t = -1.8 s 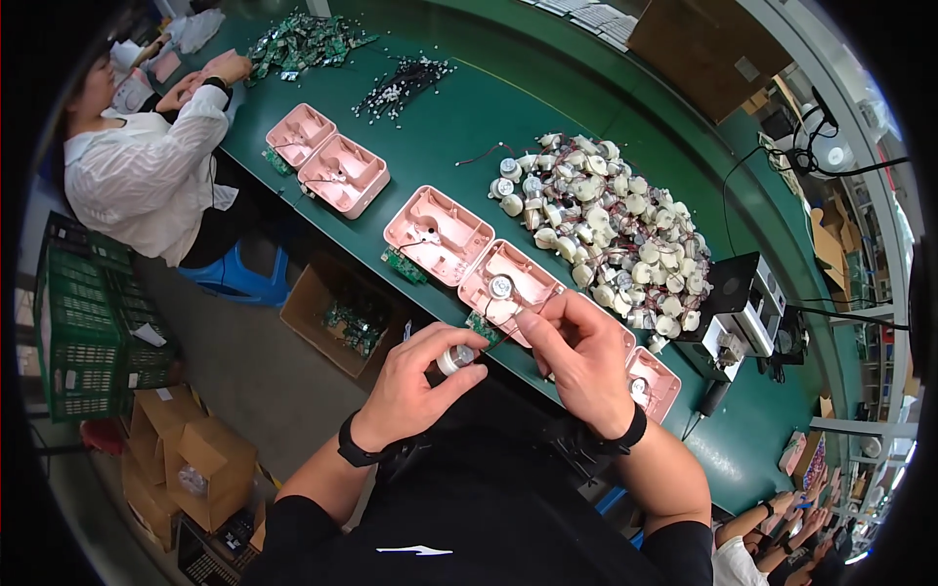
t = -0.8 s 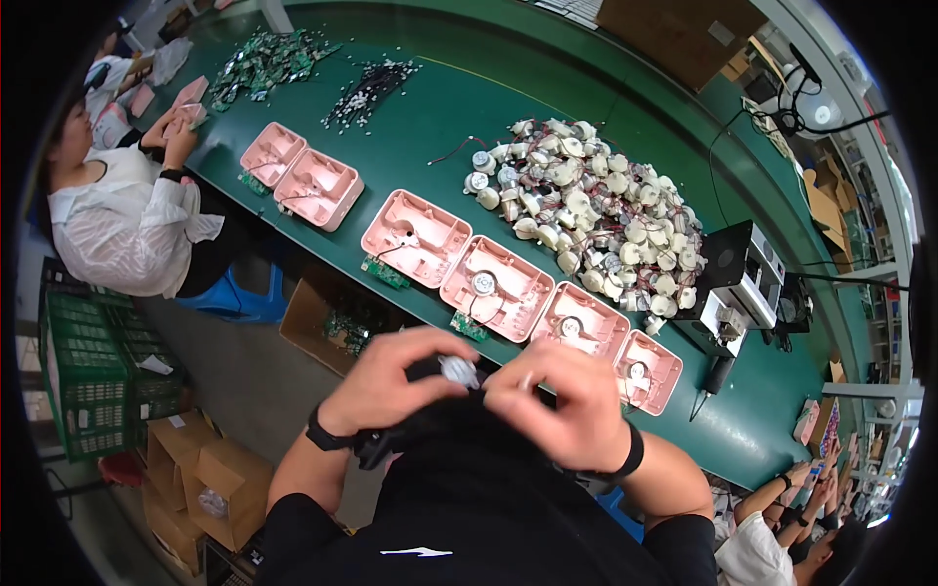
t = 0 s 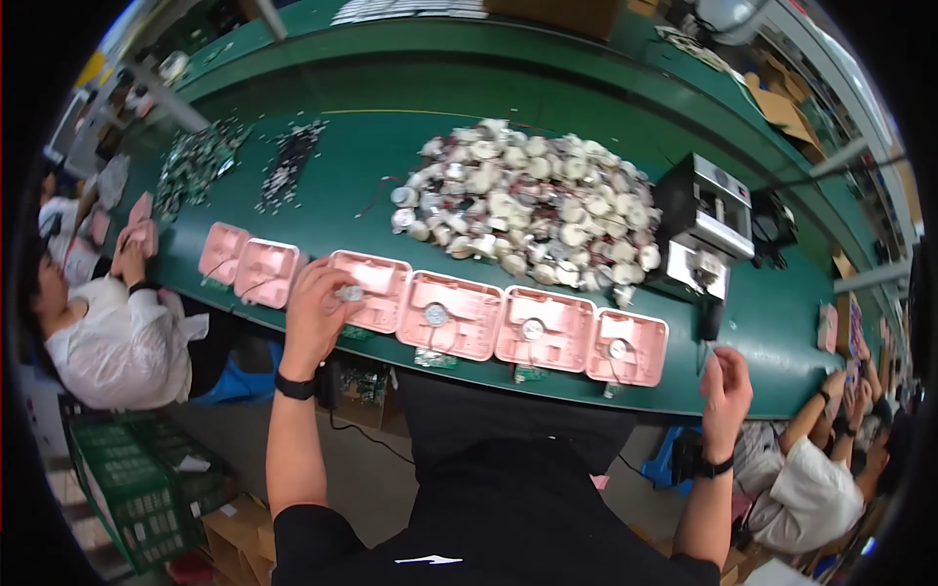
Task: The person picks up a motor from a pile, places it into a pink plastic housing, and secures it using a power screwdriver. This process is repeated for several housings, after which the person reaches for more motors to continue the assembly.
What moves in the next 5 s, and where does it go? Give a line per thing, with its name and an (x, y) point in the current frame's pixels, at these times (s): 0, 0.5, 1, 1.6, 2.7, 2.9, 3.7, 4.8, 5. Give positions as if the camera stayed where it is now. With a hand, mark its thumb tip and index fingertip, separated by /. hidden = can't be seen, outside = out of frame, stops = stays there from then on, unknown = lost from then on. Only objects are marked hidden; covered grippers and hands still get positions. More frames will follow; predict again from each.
black power screwdriver: (711, 318) (715, 310) (751, 303) (799, 272) (723, 350) (713, 347) (791, 289) (692, 341) (687, 343)
left hand: (353, 309)/(345, 287) (336, 307)/(329, 284) (341, 305)/(333, 288) (518, 390)/(528, 360) (578, 369)/(603, 347) (577, 369)/(603, 347) (579, 380)/(609, 322) (590, 375)/(605, 304) (592, 373)/(606, 303)
right hand: (709, 359)/(712, 349) (706, 288)/(716, 273) (742, 304)/(758, 290) (801, 233)/(793, 236) (700, 333)/(709, 314) (687, 333)/(699, 315) (805, 259)/(798, 253) (672, 337)/(681, 305) (668, 342)/(678, 309)

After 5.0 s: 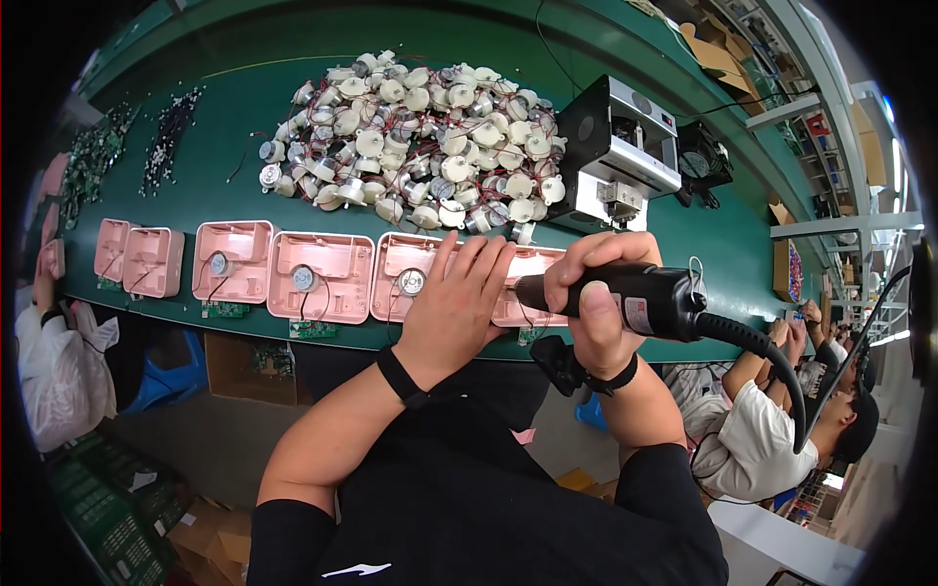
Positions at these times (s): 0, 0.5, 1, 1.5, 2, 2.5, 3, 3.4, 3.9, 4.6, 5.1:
black power screwdriver: (610, 296) (597, 304) (749, 256) (728, 239) (644, 346) (568, 291) (541, 293) (547, 276) (542, 272) (500, 256) (629, 299)
left hand: (503, 327)/(512, 247) (500, 322)/(510, 247) (459, 323)/(440, 248) (358, 295)/(338, 270) (403, 304)/(375, 272) (439, 319)/(442, 279) (443, 323)/(447, 284) (441, 320)/(449, 283) (444, 322)/(451, 286) (435, 324)/(446, 292) (421, 338)/(420, 303)
right hand: (584, 294)/(596, 252) (552, 308)/(576, 261) (770, 231)/(761, 213) (747, 207)/(734, 194) (634, 357)/(637, 293) (521, 285)/(543, 241) (465, 286)/(499, 249) (463, 271)/(495, 231) (467, 269)/(497, 238) (448, 257)/(471, 229) (608, 319)/(630, 304)

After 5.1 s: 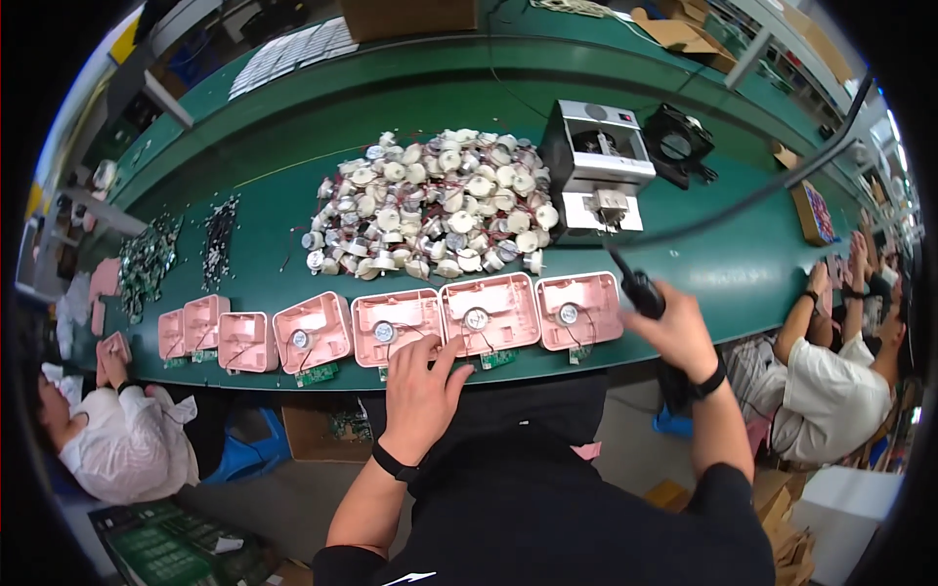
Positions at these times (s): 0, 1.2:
black power screwdriver: (640, 292) (752, 269)
pink plastic housing: (312, 331) (389, 334)
left hand: (465, 371)/(456, 341) (421, 341)/(409, 320)
right hand: (624, 315)/(644, 296) (760, 241)/(760, 242)

